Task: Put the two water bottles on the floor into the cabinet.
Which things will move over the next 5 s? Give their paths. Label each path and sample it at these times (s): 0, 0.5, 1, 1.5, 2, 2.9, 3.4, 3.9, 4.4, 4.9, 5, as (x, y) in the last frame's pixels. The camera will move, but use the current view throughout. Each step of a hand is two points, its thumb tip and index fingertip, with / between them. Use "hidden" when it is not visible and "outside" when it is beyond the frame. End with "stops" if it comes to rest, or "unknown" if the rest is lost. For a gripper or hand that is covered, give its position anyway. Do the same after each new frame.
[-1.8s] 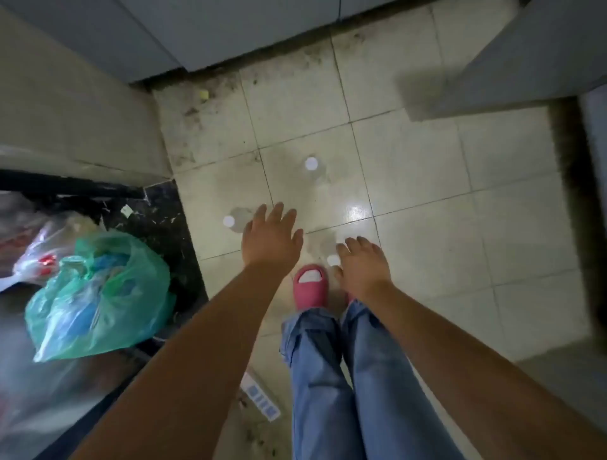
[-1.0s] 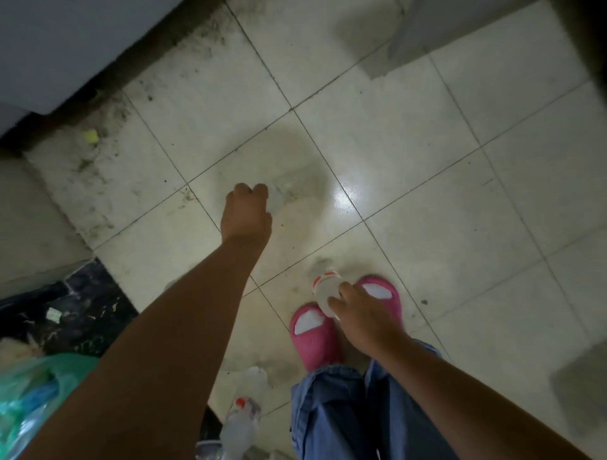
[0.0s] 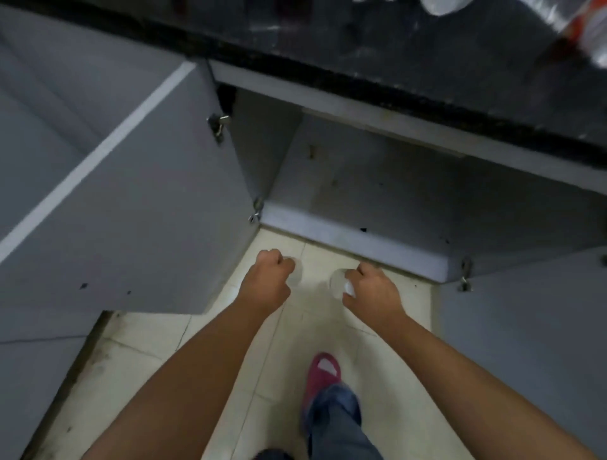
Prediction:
clear water bottle with white cap: (292, 271) (297, 228) (291, 216) (283, 188) (279, 178) (275, 171) stops
clear water bottle with white cap: (341, 284) (327, 236) (322, 223) (309, 192) (295, 179) (295, 172) stops
left hand: (279, 278)/(287, 261) (296, 220)/(299, 208) (292, 205)/(297, 187) (284, 175)/(287, 165) (277, 159)/(281, 145) (261, 237)/(267, 239) outside outside outside outside outside
right hand: (347, 287)/(346, 268) (329, 230)/(334, 220) (321, 215)/(326, 199) (306, 181)/(309, 165) (293, 166)/(297, 157) (290, 218)/(293, 208) outside/(153, 436) outside outside outside outside

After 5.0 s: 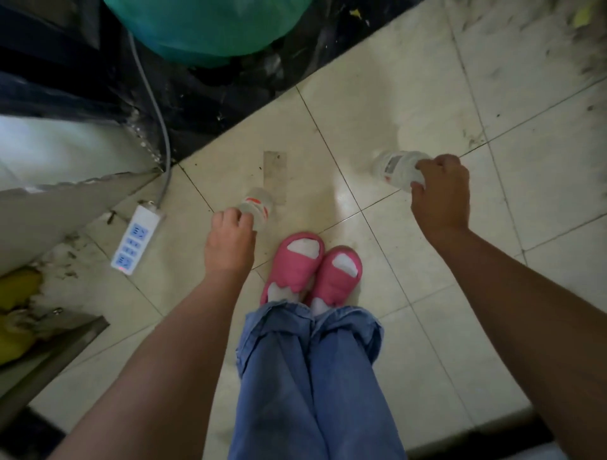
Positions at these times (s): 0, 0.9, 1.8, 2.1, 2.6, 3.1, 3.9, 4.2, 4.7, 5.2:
clear water bottle with white cap: (254, 209) outside outside outside outside outside outside outside outside outside
clear water bottle with white cap: (400, 169) (602, 455) outside outside outside outside outside outside outside outside
left hand: (247, 246)/(241, 232) outside outside outside outside outside outside outside outside outside
right hand: (420, 185)/(422, 165) outside outside outside outside outside outside outside outside outside

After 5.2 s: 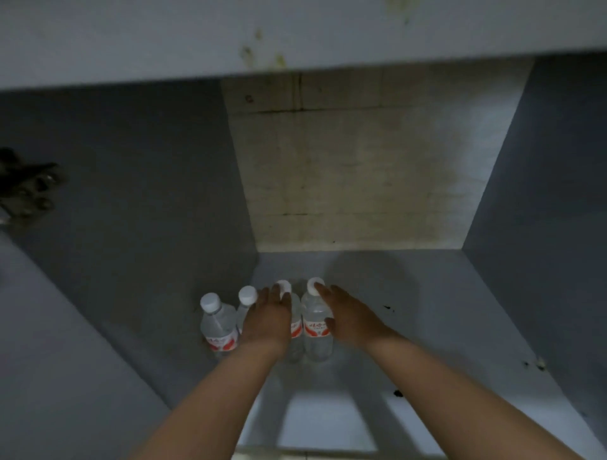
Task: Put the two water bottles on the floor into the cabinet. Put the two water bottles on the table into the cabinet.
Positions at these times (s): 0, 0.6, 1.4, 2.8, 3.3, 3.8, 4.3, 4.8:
clear water bottle with white cap: (318, 322) (321, 302) stops
clear water bottle with white cap: hidden outside outside outside hidden hidden (467, 395) (364, 401)
clear water bottle with white cap: hidden outside outside outside hidden hidden (544, 395) (436, 400)
left hand: (279, 313)/(281, 281) (304, 412)/(244, 344) unknown
right hand: (323, 318)/(313, 277) outside unknown

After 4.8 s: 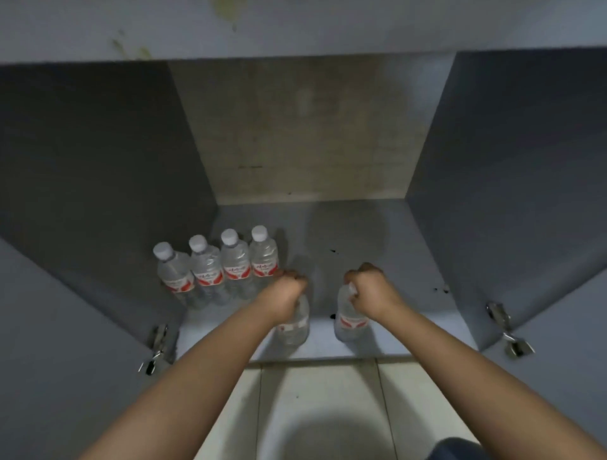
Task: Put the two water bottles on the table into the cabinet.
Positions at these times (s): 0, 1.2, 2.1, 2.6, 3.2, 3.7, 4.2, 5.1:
clear water bottle with white cap: (294, 320) (283, 318) (296, 274) (295, 268) (295, 262) (292, 228) stops
clear water bottle with white cap: (350, 316) (336, 309) (332, 270) (321, 264) (320, 260) (326, 227) stops
left hand: (292, 295)/(299, 284) (280, 298)/(285, 275) (292, 254)/(293, 245) (291, 240)/(300, 223) (286, 256)/(288, 230) (258, 289)/(256, 260) unknown
right hand: (356, 292)/(346, 279) (349, 292)/(335, 286) (336, 255)/(331, 245) (320, 244)/(316, 236) (325, 245)/(323, 219) (332, 308)/(347, 331) unknown

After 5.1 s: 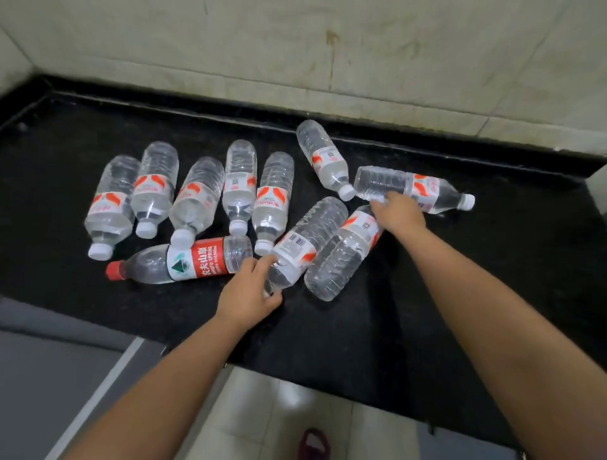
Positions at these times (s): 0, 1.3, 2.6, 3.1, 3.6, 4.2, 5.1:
clear water bottle with white cap: (303, 243) (279, 317) (275, 342) outside outside (346, 390) (351, 347)
clear water bottle with white cap: (345, 251) (420, 348) (396, 345) outside outside (374, 398) (367, 346)
left hand: (280, 290)/(273, 258) (285, 274)/(299, 216) (294, 298)/(269, 262) outside/(248, 445) outside (348, 384)/(349, 375) (357, 335)/(357, 325)
right hand: (374, 198)/(385, 198) (433, 309)/(422, 296) (393, 307)/(397, 257) outside outside (381, 396)/(383, 383) (367, 335)/(372, 327)

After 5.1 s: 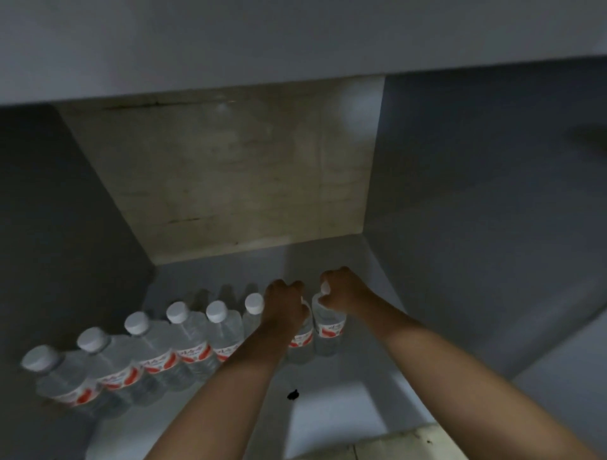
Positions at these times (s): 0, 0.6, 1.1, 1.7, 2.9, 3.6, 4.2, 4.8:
clear water bottle with white cap: (301, 332) (317, 337) hidden hidden hidden hidden hidden hidden
clear water bottle with white cap: (329, 322) (330, 322) (340, 250) stops
left hand: (302, 301)/(296, 288) (293, 305)/(296, 277) (258, 406)/(238, 355) unknown
right hand: (318, 295)/(323, 283) (328, 300)/(321, 266) outside/(378, 409) unknown

